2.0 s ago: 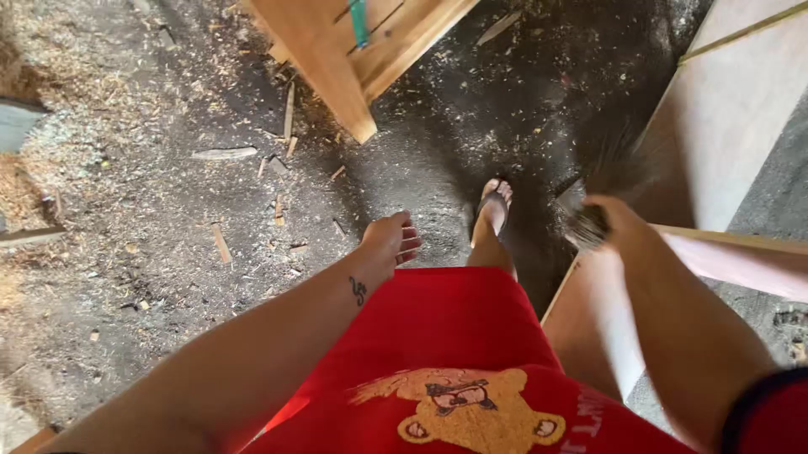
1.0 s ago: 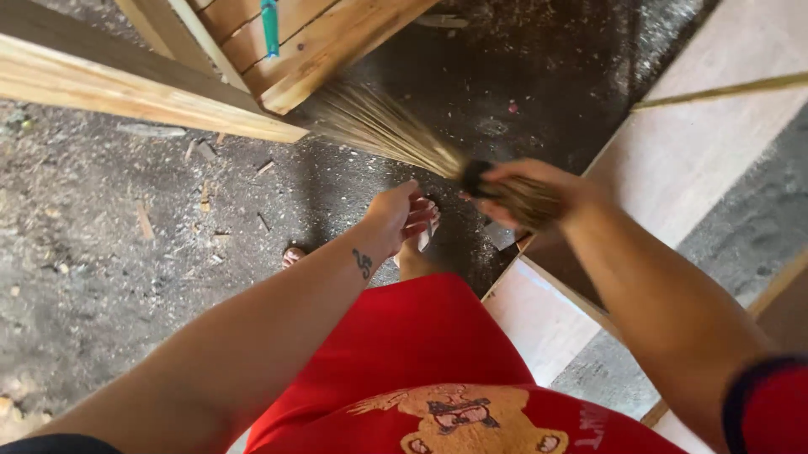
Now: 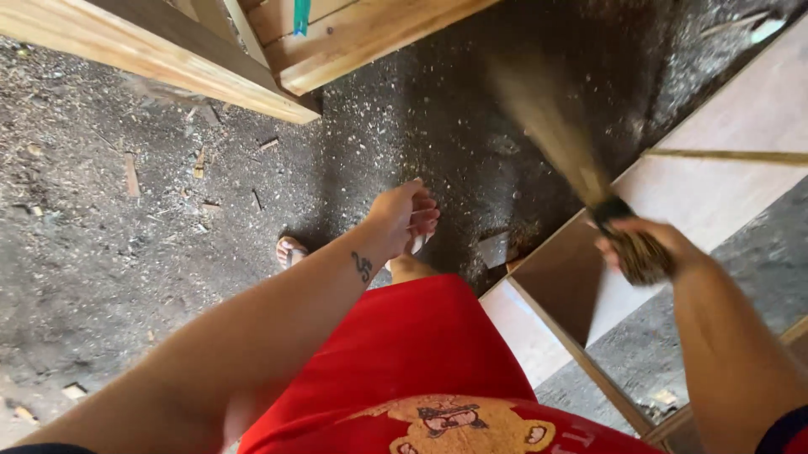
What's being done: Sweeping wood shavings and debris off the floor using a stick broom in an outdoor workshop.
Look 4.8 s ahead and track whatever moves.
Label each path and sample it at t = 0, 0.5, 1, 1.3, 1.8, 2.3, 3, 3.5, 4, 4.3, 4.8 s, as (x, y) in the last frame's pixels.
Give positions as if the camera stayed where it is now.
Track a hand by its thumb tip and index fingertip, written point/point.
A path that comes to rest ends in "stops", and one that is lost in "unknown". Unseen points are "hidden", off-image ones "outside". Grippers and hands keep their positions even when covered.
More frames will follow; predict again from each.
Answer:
stick broom: (583, 177) (402, 186) (354, 259) (105, 296) outside (25, 225) outside outside outside outside outside
left hand: (417, 182)/(426, 196) (379, 210)/(388, 220) (246, 277)/(265, 279) (175, 319)/(197, 318) (120, 357)/(147, 342) (86, 340)/(110, 331) outside outside outside outside outside
right hand: (618, 222)/(594, 224) (424, 208)/(426, 224) (344, 237)/(339, 254) (135, 308)/(141, 325) outside (4, 213)/(14, 225) outside outside outside outside outside

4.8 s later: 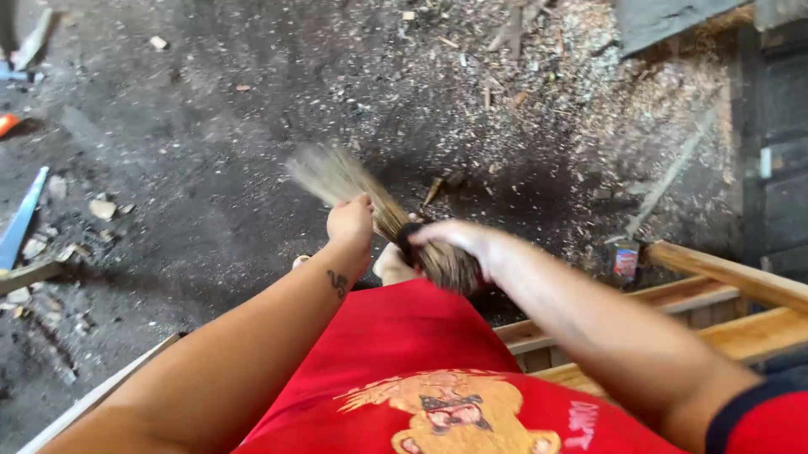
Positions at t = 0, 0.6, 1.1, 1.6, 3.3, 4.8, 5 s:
stick broom: (385, 221) (366, 126) (358, 19) (1, 155) outside hidden outside
left hand: (366, 195)/(371, 204) (320, 190)/(323, 194) (256, 192)/(262, 195) (32, 213)/(71, 220) outside outside outside
right hand: (413, 239)/(414, 258) (389, 151)/(392, 166) (363, 37)/(366, 53) (8, 132)/(26, 158) outside unknown

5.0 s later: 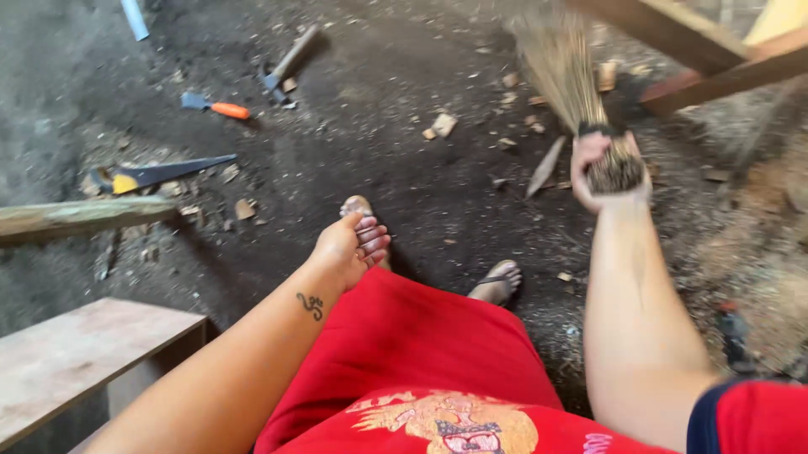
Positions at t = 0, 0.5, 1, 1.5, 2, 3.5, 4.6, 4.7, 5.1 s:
stick broom: (581, 107) (487, 176) (721, 313) (763, 208) (574, 373) outside outside outside outside
left hand: (357, 210)/(372, 219) (442, 233)/(455, 238) (469, 253)/(483, 262) (532, 236)/(546, 247) (553, 249)/(564, 261) (674, 309)/(663, 323) (649, 254)/(631, 254) (654, 254)/(636, 256) (750, 245)/(737, 256)
right hand: (630, 123)/(596, 127) (508, 167)/(493, 179) (712, 305)/(679, 307) outside (599, 359)/(590, 383) outside outside/(804, 325) outside outside

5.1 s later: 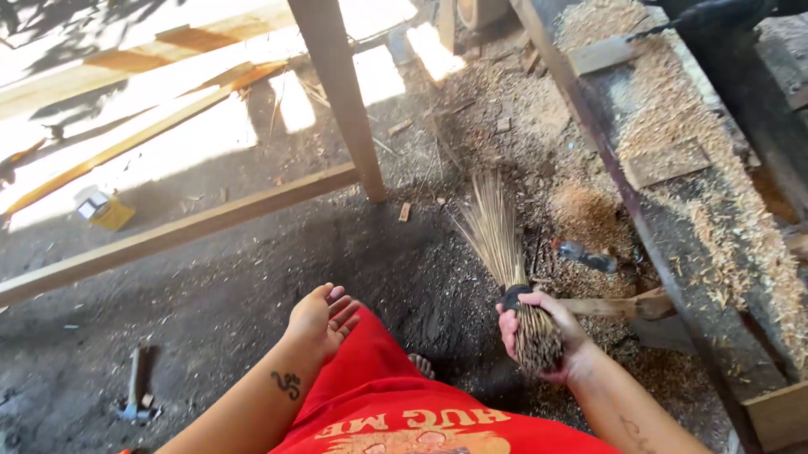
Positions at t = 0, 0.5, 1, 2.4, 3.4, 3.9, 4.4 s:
stick broom: (509, 271) (436, 94) outside outside outside outside outside
left hand: (327, 287)/(339, 293) (392, 122)/(406, 134) outside outside outside outside outside
right hand: (513, 301)/(503, 313) (444, 111)/(437, 138) outside outside outside outside outside

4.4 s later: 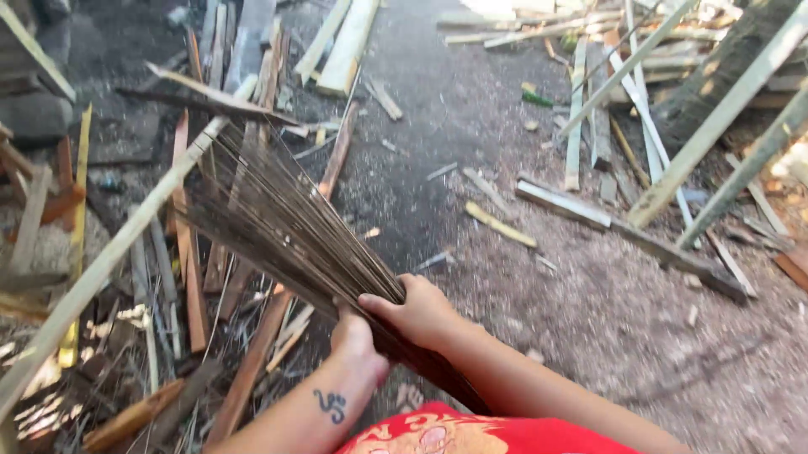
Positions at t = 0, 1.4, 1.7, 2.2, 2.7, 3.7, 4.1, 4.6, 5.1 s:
stick broom: (331, 265) (414, 59) (445, 36) (470, 12) (515, 23) (492, 67) (433, 79) (424, 108) (403, 82)
left hand: (337, 290)/(377, 290) (394, 56)/(407, 70) (418, 40)/(423, 51) (430, 12)/(428, 30) (451, 33)/(456, 39) (462, 96)/(466, 94) (454, 113)/(456, 111) (447, 123)/(449, 121) (421, 119)/(420, 118)
right hand: (365, 299)/(388, 291) (473, 80)/(479, 88) (492, 36)/(489, 57) (486, 19)/(485, 29) (512, 24)/(514, 30) (481, 72)/(483, 74) (446, 67)/(450, 78) (423, 102)/(429, 107) (394, 84)/(397, 89)

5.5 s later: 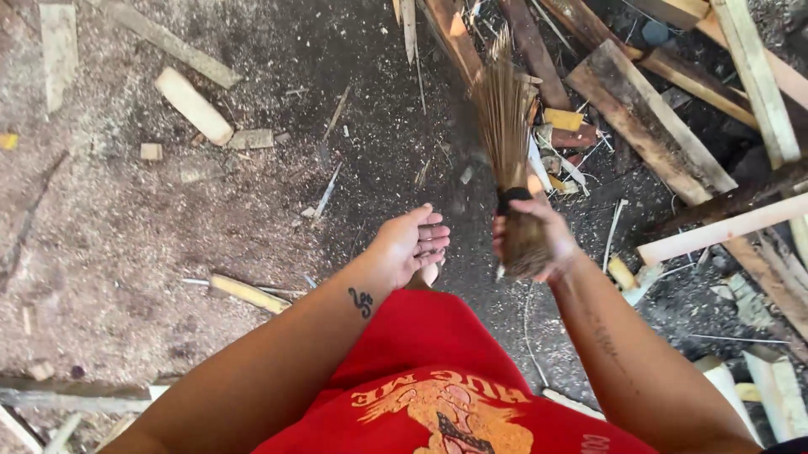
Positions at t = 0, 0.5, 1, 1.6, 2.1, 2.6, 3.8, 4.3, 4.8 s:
stick broom: (511, 170) (344, 321) (427, 131) (412, 86) outside outside outside outside outside
left hand: (423, 210)/(438, 223) (373, 246)/(365, 251) (367, 225)/(371, 231) (339, 149)/(344, 157) outside/(257, 3) outside outside outside outside
right hand: (516, 200)/(493, 210) (368, 303)/(363, 325) (425, 179)/(428, 192) (398, 140)/(402, 155) outside outside outside outside outside

